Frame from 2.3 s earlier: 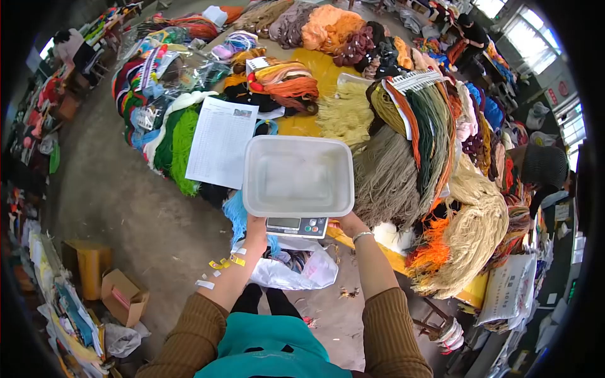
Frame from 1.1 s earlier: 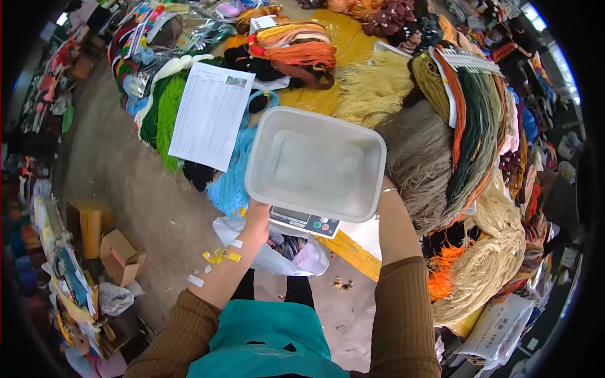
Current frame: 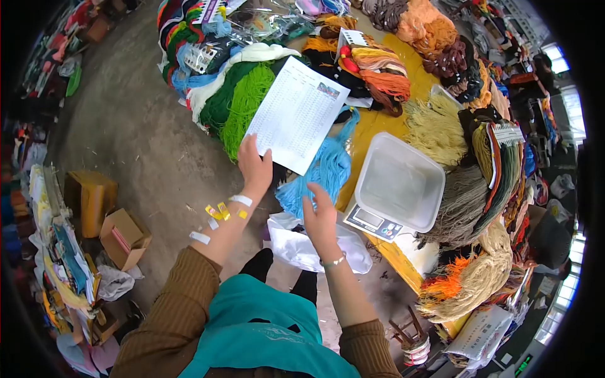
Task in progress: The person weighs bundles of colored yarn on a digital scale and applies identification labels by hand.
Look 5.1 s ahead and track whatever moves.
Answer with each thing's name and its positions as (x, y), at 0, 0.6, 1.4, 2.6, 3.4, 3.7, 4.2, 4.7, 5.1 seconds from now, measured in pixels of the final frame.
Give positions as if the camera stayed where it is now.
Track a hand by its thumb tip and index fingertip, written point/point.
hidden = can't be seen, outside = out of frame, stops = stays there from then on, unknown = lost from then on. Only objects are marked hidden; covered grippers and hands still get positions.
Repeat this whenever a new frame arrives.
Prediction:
printed paper sheet: (296, 115) (307, 119) (257, 77) (263, 58) (263, 58) (263, 58) (263, 58) (315, 89) (311, 102)
long thin blue yarn skein: (348, 117) (348, 117) (341, 130) (321, 86) (347, 59) stops
purple thread card with colored threads: hidden hidden outside outside outside outside outside stops
white yarn bundle: (232, 64) (232, 64) (232, 64) (232, 64) (232, 64) (232, 64) (232, 64) (232, 64) (265, 50)
left hand: (268, 151)/(254, 134) (269, 146)/(257, 130) (211, 65)/(216, 66) (199, 70)/(202, 75) outside outside (198, 13)/(204, 15) (220, 61)/(226, 58) (256, 53)/(260, 38)
right hand: (306, 200)/(309, 187) (302, 238)/(302, 229) (351, 111)/(351, 103) (465, 48)/(463, 37) (315, 56)/(313, 53) (291, 104)/(289, 103) (274, 110)/(280, 114) (326, 116)/(326, 116) (315, 124)/(324, 121)

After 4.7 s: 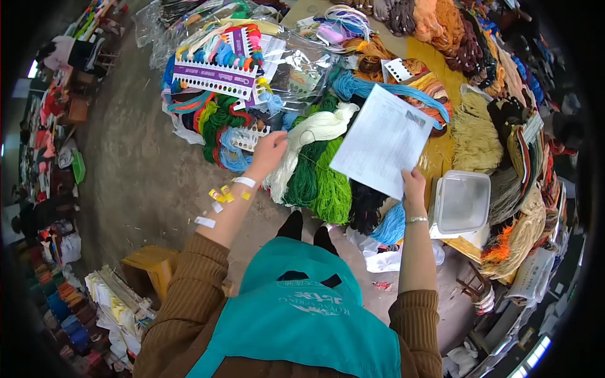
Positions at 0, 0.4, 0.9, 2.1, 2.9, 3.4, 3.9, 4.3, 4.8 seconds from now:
printed paper sheet: (383, 141) (385, 157) stops
white yarn bundle: (307, 137) (333, 122) (304, 137) (350, 319) (330, 299) (350, 327) (372, 341) (359, 356) (378, 327)
left hand: (286, 142)/(286, 135) (331, 133)/(327, 113) (289, 165)/(283, 147) (328, 322)/(343, 313) (322, 312)/(330, 300) (350, 341)/(368, 328) (349, 356)/(355, 345) (353, 372)/(357, 362) (363, 350)/(365, 341)
right hand: (402, 170)/(400, 168) (400, 185)/(405, 179) (311, 152)/(310, 139) (359, 337)/(363, 337) (336, 301)/(338, 291) (350, 340)/(364, 313) (392, 351)/(413, 340) (430, 270)/(446, 258) (447, 244)/(452, 236)

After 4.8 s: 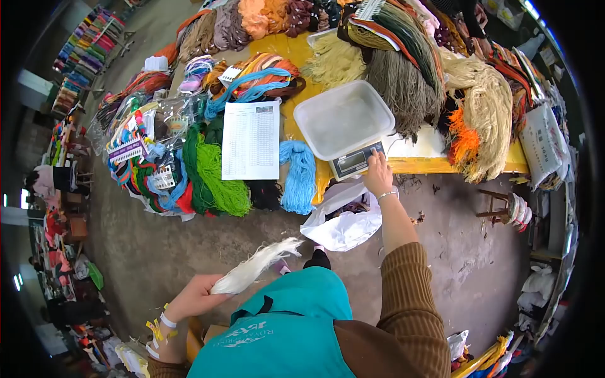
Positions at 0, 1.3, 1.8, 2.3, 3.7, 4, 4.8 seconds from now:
white yarn bundle: (248, 270) (191, 244) (250, 251) (211, 254) (198, 280) (222, 292) (512, 286)
thin white yarn bundle: hidden hidden hidden hidden (192, 272) (186, 271) (145, 256)
left hand: (231, 297)/(236, 289) (238, 275)/(247, 259) (232, 243)/(267, 221) (193, 262)/(215, 250) (206, 284)/(222, 271) (185, 256)/(190, 266) (115, 243)/(116, 246)
right hand: (370, 171)/(371, 161) (210, 250)/(217, 234) (358, 179)/(354, 176) (376, 151)/(380, 147) (211, 285)/(205, 281) (260, 288)/(252, 289) (546, 254)/(540, 254)

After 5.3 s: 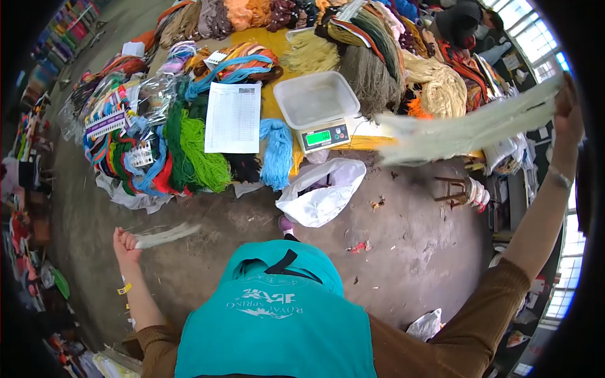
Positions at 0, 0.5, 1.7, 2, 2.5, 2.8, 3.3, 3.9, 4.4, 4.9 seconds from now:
white yarn bundle: (477, 128) (341, 13) (312, 105) stops
thin white yarn bundle: (159, 237) (211, 242) (223, 232) (227, 220) (244, 197) (248, 196) (250, 194) (184, 262) (178, 298) (200, 277)
left hand: (116, 227)/(120, 229) (174, 233)/(177, 239) (194, 230)/(198, 234) (205, 217)/(218, 209) (235, 186)/(256, 178) (232, 187)/(255, 182) (185, 227)/(188, 234) (151, 292)/(155, 293) (161, 292)/(164, 294) (182, 289)/(180, 295)

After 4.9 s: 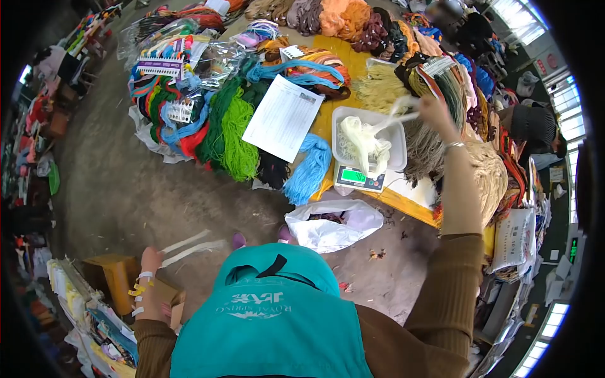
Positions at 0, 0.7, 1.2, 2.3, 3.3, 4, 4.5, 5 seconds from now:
white yarn bundle: (364, 143) (364, 143) (364, 143) (363, 140) (228, 212) (222, 250) (209, 251) hidden
thin white yarn bundle: (184, 249) (220, 230) (241, 220) (223, 225) (185, 178) hidden hidden hidden
small white label sticker: (111, 245) (111, 245) (111, 245) (111, 245) (111, 245) (111, 245) (111, 245) (124, 244)
left hand: (162, 252)/(157, 256) (205, 224)/(208, 228) (225, 214)/(230, 221) (208, 220)/(214, 225) (204, 182)/(236, 184) (227, 247)/(219, 253) (218, 250)/(212, 251) (217, 236)/(213, 243)
right hand: (420, 104)/(421, 106) (374, 213)/(374, 207) (360, 221)/(361, 217) (379, 167)/(381, 163) (237, 218)/(241, 211) (166, 219)/(164, 212) (164, 216)/(160, 210) (125, 235)/(125, 229)

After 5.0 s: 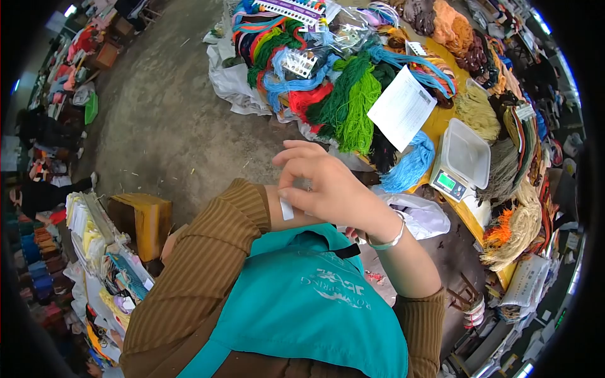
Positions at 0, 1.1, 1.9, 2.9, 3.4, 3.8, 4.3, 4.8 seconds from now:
white yarn bundle: hidden (394, 181) (399, 206) (421, 209) (448, 225) (477, 235) (504, 212) (525, 196)
thin white yarn bundle: hidden hidden (381, 177) (396, 186) (414, 200) (434, 209) (449, 184) (430, 159)
small white label sticker: (286, 208) (405, 189) (389, 210) (411, 213) hidden hidden hidden hidden
left hand: (363, 211)/(353, 217) (395, 188)/(390, 196) (391, 204)/(387, 203) (409, 208)/(406, 215) (417, 221)/(416, 225) (438, 225)/(441, 226) (452, 201)/(454, 212) (449, 172)/(450, 144)
right hand: (289, 196)/(288, 186) (398, 196)/(412, 164) (398, 220)/(401, 197) (405, 218)/(422, 202) (414, 233)/(428, 216) (450, 252)/(460, 235) (519, 209)/(532, 199) (436, 188)/(432, 160)

